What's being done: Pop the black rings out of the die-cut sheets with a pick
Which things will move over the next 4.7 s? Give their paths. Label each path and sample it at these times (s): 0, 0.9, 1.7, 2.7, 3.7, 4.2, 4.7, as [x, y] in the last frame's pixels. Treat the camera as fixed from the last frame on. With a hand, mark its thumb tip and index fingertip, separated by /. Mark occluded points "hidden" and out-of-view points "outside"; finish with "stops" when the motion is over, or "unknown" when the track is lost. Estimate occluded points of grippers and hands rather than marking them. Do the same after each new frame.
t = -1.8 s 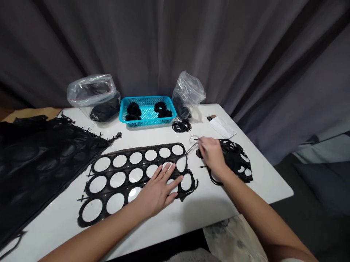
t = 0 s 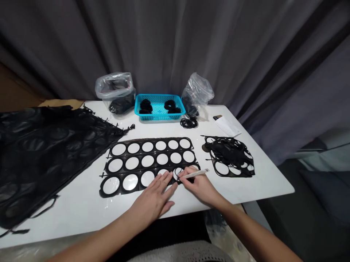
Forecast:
white pick tool: [194, 174] [189, 196] [199, 158] [188, 156] [184, 139] [182, 142] [196, 122]
bunch of thin black rings: [178, 174] [178, 174] [179, 178] [175, 157] [173, 144] [173, 143] [187, 124]
left hand: [172, 200]/[177, 185] [171, 199]/[178, 185] [179, 176]/[179, 152] [169, 178]/[174, 166] [172, 173]/[173, 157] stops
right hand: [182, 178]/[182, 181] [180, 186]/[176, 188] [181, 166]/[186, 168] [177, 161]/[179, 164] [175, 143]/[179, 146] [173, 147]/[176, 150] [190, 125]/[189, 128]

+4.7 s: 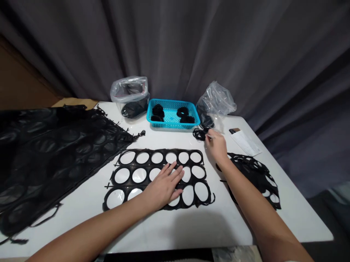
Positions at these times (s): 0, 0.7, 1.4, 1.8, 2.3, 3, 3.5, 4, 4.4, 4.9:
white pick tool: [213, 135] [183, 156] [177, 169] [195, 133] [168, 156] [168, 153] [157, 146] [152, 158] [151, 176] [159, 129]
bunch of thin black rings: [203, 135] [170, 159] [169, 159] [181, 143] [155, 160] [160, 148] [148, 153] [139, 161] [139, 161] [146, 143]
left hand: [182, 190]/[187, 173] [167, 183]/[171, 168] [165, 183]/[170, 168] [162, 184]/[164, 166] [156, 184]/[156, 168] [155, 185]/[156, 169] [143, 185]/[142, 169] [143, 186]/[142, 170] [142, 187]/[142, 170] [133, 187]/[129, 172]
right hand: [206, 137]/[204, 140] [172, 162]/[176, 166] [174, 162]/[173, 165] [183, 139]/[187, 142] [157, 163]/[162, 166] [167, 151]/[166, 154] [147, 153]/[154, 155] [142, 165]/[145, 168] [145, 165]/[144, 168] [148, 136]/[154, 139]

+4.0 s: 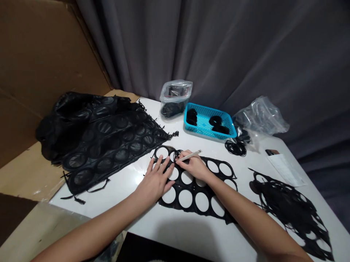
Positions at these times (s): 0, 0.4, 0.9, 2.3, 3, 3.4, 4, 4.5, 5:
white pick tool: [189, 156] [184, 172] [201, 130] [170, 167] [197, 138] [187, 166] [184, 174] [213, 142] [203, 173]
bunch of thin black rings: [176, 156] [175, 156] [184, 140] [154, 170] [181, 140] [171, 171] [170, 175] [201, 144] [187, 176]
left hand: [174, 180]/[174, 165] [172, 180]/[174, 165] [166, 179]/[164, 163] [154, 193]/[156, 181] [152, 192]/[156, 181] [168, 199]/[173, 183] [167, 199]/[172, 183] [166, 198]/[171, 184] [179, 200]/[186, 186]
right hand: [178, 160]/[180, 164] [180, 161]/[178, 163] [188, 134]/[193, 139] [158, 176]/[164, 178] [182, 140]/[186, 145] [173, 172]/[179, 175] [173, 179]/[179, 184] [199, 143]/[202, 149] [189, 177]/[195, 181]

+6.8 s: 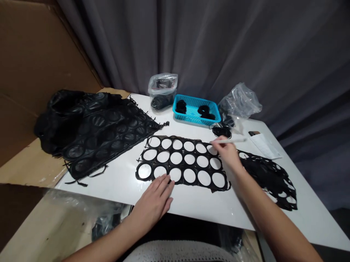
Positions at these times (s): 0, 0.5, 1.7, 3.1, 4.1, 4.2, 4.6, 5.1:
white pick tool: [228, 140] [190, 177] [174, 171] [169, 200] [157, 174] [157, 174] [156, 177] [175, 140]
bunch of thin black rings: hidden hidden hidden [160, 175] [144, 180] [144, 180] [144, 180] [161, 145]
left hand: [172, 197]/[175, 184] [170, 198]/[175, 186] [156, 200]/[159, 187] [155, 198]/[159, 186] [143, 201]/[148, 191] stops
right hand: [213, 143]/[214, 146] [178, 181]/[179, 185] [163, 177]/[163, 181] [165, 184]/[160, 184] [146, 180]/[145, 184] [146, 181]/[145, 184] [145, 182]/[145, 186] [162, 141]/[163, 145]

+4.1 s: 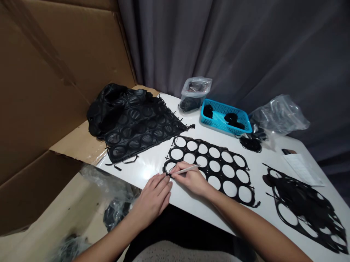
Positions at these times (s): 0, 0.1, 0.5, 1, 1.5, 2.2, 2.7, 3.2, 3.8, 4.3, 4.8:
white pick tool: [185, 170] [185, 170] [184, 172] [209, 140] [270, 130] [265, 159] [261, 159] [250, 167] [269, 147] [243, 155] [242, 151]
black die-cut sheet with round holes: [208, 164] [207, 164] [207, 164] [207, 162] [211, 157] [203, 156] [204, 155] [204, 156] stops
bunch of thin black rings: [171, 173] [170, 173] [170, 173] [191, 143] [248, 135] [256, 135] [256, 135] [256, 135] hidden hidden hidden
bunch of thin black rings: hidden hidden hidden hidden hidden hidden hidden hidden [248, 150] [230, 152] [234, 146]
left hand: [169, 192]/[174, 184] [169, 192]/[174, 184] [169, 192]/[175, 184] [168, 190]/[173, 182] [179, 174]/[185, 172] [231, 171]/[241, 162] [231, 171]/[241, 162] [231, 171]/[241, 162] [227, 169]/[232, 158] [223, 170]/[226, 157] [221, 169]/[227, 158]
right hand: [174, 174]/[174, 177] [174, 174]/[173, 177] [173, 175]/[173, 178] [195, 139]/[195, 143] [249, 128]/[256, 134] [248, 155]/[248, 158] [246, 156]/[247, 159] [241, 160]/[238, 158] [253, 145]/[254, 151] [231, 153]/[231, 156] [241, 148]/[236, 149]

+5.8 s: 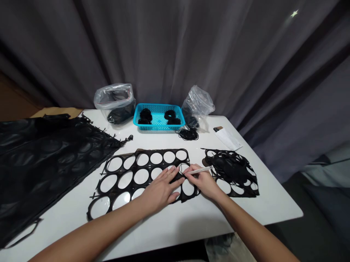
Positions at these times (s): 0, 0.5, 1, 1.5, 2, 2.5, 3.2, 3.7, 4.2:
white pick tool: [199, 170] [197, 160] [212, 182] [206, 194] [203, 164] [193, 193] [191, 202] [195, 177] [185, 173]
bunch of thin black rings: [184, 169] [189, 156] [191, 186] [190, 186] [198, 166] [175, 192] [174, 194] [186, 173] [171, 176]
left hand: [176, 193]/[185, 179] [177, 192]/[185, 179] [179, 211]/[187, 197] [178, 211]/[189, 197] [177, 211]/[188, 198] [165, 221]/[173, 205] [165, 220]/[173, 205] [163, 221]/[172, 206] [165, 201]/[170, 184]
right hand: [187, 173]/[186, 176] [195, 158]/[192, 159] [197, 182]/[198, 187] [193, 194]/[192, 198] [209, 165]/[205, 165] [180, 195]/[180, 200] [178, 202]/[177, 206] [193, 179]/[188, 177] [174, 176]/[177, 181]

